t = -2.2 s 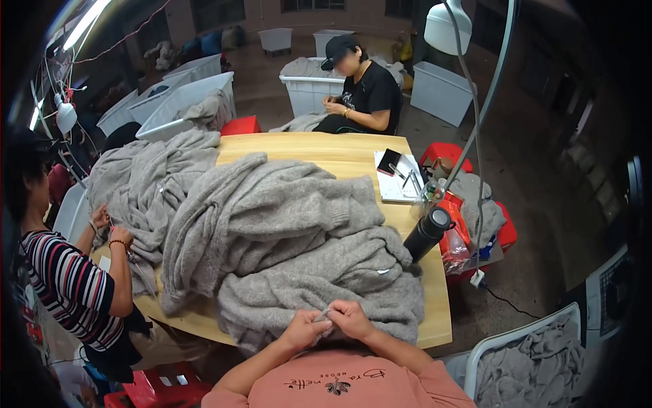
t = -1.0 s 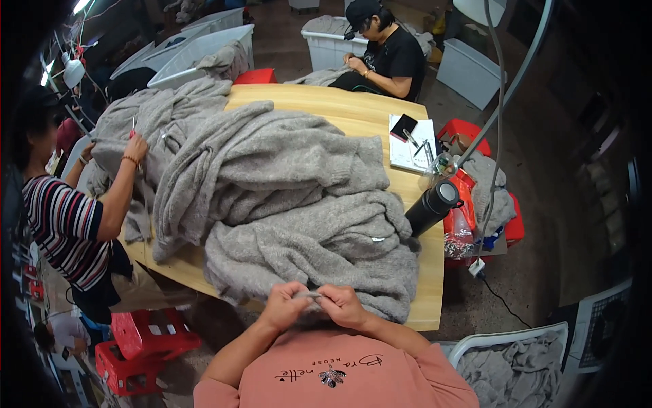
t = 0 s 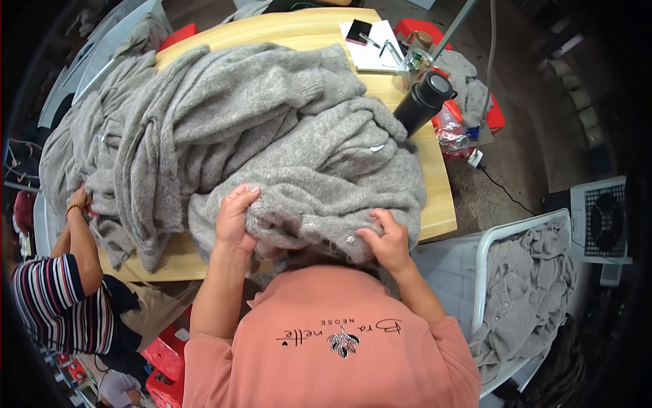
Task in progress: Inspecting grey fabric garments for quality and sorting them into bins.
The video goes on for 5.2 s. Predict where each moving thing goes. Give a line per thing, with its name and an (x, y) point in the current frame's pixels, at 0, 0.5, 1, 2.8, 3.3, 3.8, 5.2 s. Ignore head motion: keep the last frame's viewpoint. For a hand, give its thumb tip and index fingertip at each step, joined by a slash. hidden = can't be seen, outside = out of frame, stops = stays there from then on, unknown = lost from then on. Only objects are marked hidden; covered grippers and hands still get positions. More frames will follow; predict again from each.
grey knit cardigan: (311, 212) (304, 210) (301, 214) (296, 214) (296, 211) (305, 210) (319, 233)
left hand: (256, 189)/(263, 186) (261, 192)/(263, 195) (267, 203)/(270, 200) (320, 243)/(321, 238) (308, 237)/(312, 232) (224, 181)/(222, 175) (296, 226)/(302, 214)
right hand: (369, 224)/(371, 216) (340, 220)/(341, 201) (342, 217)/(338, 204) (339, 240)/(332, 234) (339, 223)/(333, 215) (344, 224)/(338, 207) (372, 275)/(366, 268)

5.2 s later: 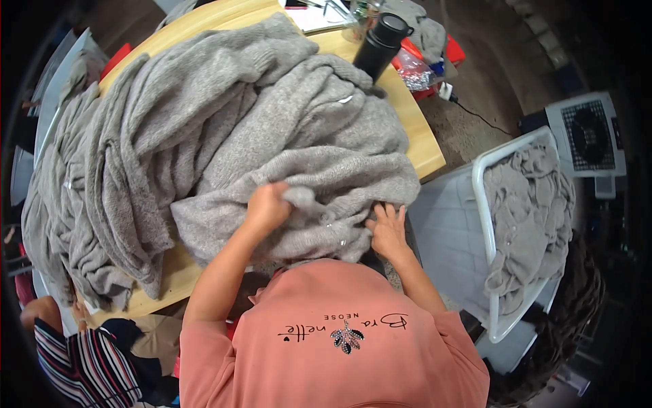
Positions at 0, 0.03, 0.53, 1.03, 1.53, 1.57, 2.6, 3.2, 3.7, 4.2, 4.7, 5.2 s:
grey knit cardigan: (311, 204) (311, 201) (448, 200) (531, 221) stops
grey knit cardigan: (306, 112) (306, 112) (299, 118) (295, 122) (293, 125) (294, 127) (270, 141) (304, 168) (343, 162) (364, 102) (368, 152) (351, 147)
left hand: (286, 202)/(289, 187) (284, 193)/(291, 187) (536, 288)/(543, 268) (471, 247)/(473, 234) (238, 184)/(229, 174) (245, 187)/(239, 178) (85, 264)/(80, 239) (242, 175)/(233, 155) (330, 110)/(339, 87) outside (270, 207)/(269, 199) (316, 187)/(312, 179)
right hand: (376, 231)/(368, 225) (379, 231)/(370, 225) (444, 216)/(432, 192) (482, 241)/(493, 228) (433, 218)/(433, 206) (428, 219)/(427, 207) (439, 68)/(428, 64) (393, 161)/(401, 163) (441, 210)/(448, 212) (497, 176)/(498, 166) (426, 125)/(422, 121) (415, 146)/(417, 142)

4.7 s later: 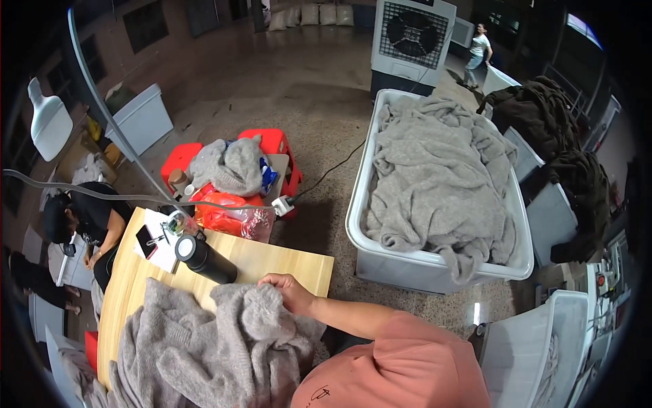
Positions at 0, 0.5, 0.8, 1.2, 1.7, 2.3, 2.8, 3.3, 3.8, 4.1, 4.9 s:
grey knit cardigan: (260, 337) (246, 351) (236, 348) (235, 369) (234, 374) (223, 399) (221, 394) (241, 367) (233, 361) (237, 355) (226, 361)
left hand: outside/(247, 407) (252, 391)/(249, 385) (253, 392)/(247, 387) (270, 403)/(264, 400) (277, 396)/(274, 394) (246, 397)/(247, 394) outside outside outside outside outside/(245, 406)
right hand: (260, 292)/(255, 294) (270, 312)/(270, 306) (280, 348)/(264, 341) (277, 394)/(270, 393) (277, 390)/(275, 388) (280, 373)/(264, 374) (269, 326)/(256, 326) (302, 359)/(278, 350) (284, 341)/(269, 343) (290, 350)/(280, 350) (279, 390)/(257, 391)

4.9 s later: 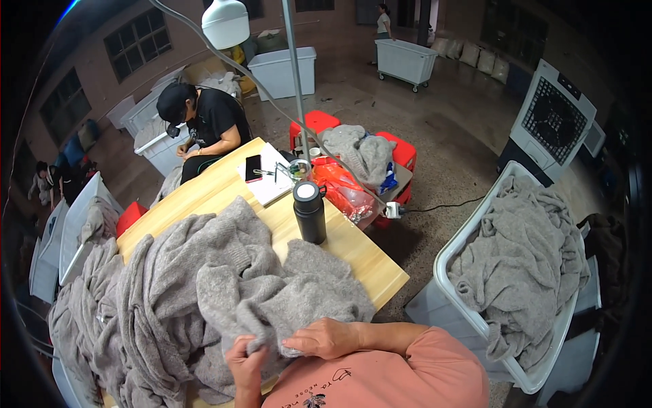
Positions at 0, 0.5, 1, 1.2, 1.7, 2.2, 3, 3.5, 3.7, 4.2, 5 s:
grey knit cardigan: (280, 301) (277, 305) (275, 304) (275, 304) (273, 303) (271, 308) (250, 321) (247, 324) (250, 324) (250, 324) (257, 318)
left hand: (259, 350)/(259, 347) (263, 344)/(265, 342) (276, 347)/(278, 343) (276, 347)/(278, 343) (276, 347)/(276, 343) (272, 353)/(273, 345) (287, 343)/(285, 337) (290, 343)/(290, 343) (294, 343)/(294, 348) (264, 335)/(265, 336) (225, 341)/(228, 342)
right hand: (305, 353)/(289, 341) (304, 375)/(305, 373) (288, 352)/(281, 349) (291, 350)/(283, 347) (288, 344)/(280, 342) (282, 342)/(286, 340) (295, 342)/(289, 337) (294, 337)/(294, 336) (294, 341)/(294, 341) (295, 330)/(292, 317) (329, 315)/(320, 313)

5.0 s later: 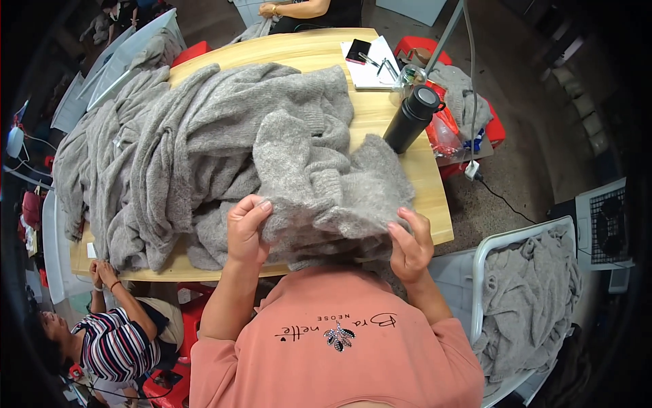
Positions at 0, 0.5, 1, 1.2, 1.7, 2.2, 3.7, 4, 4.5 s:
grey knit cardigan: (321, 194) (290, 202) (279, 196) (279, 204) (280, 205) (281, 201) stops
left hand: (265, 205)/(269, 207) (283, 210)/(284, 213) (300, 217)/(300, 224) (331, 234)/(330, 233) (334, 237)/(337, 231) (316, 224)/(317, 225) (331, 225)/(332, 231) (328, 228)/(332, 230) (325, 232)/(329, 223)
right hand: (395, 231)/(393, 224) (348, 244)/(340, 227) (397, 236)/(387, 229) (403, 236)/(394, 234) (358, 257)/(349, 258) (366, 242)/(347, 238) (344, 233)/(329, 231) (339, 232)/(332, 229) (342, 227)/(329, 223)

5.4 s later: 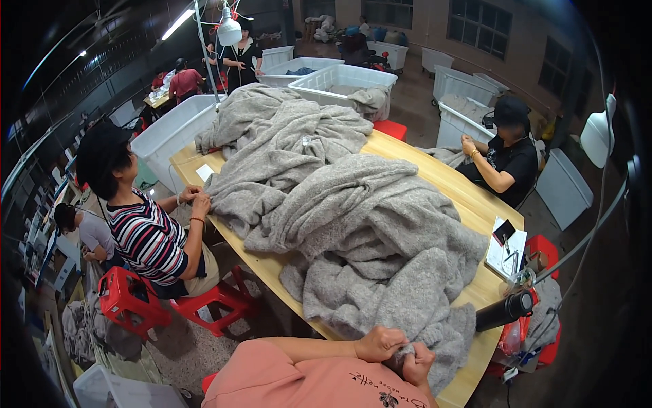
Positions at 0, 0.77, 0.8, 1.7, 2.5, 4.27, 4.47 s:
grey knit cardigan: (397, 306) (388, 304) (389, 304) (408, 302) (404, 299) (424, 330) (422, 325)
left hand: (403, 345)/(404, 343) (400, 340)/(399, 340) (401, 339)/(400, 339) (405, 319)/(405, 318) (411, 344)/(412, 343) (369, 265)/(365, 272) (380, 275)/(382, 278)
right hand: (412, 355)/(407, 348) (411, 346)/(409, 344) (412, 346)/(410, 342) (443, 342)/(446, 328) (415, 348)/(415, 346) (433, 388)/(438, 377) (450, 379)/(457, 364)

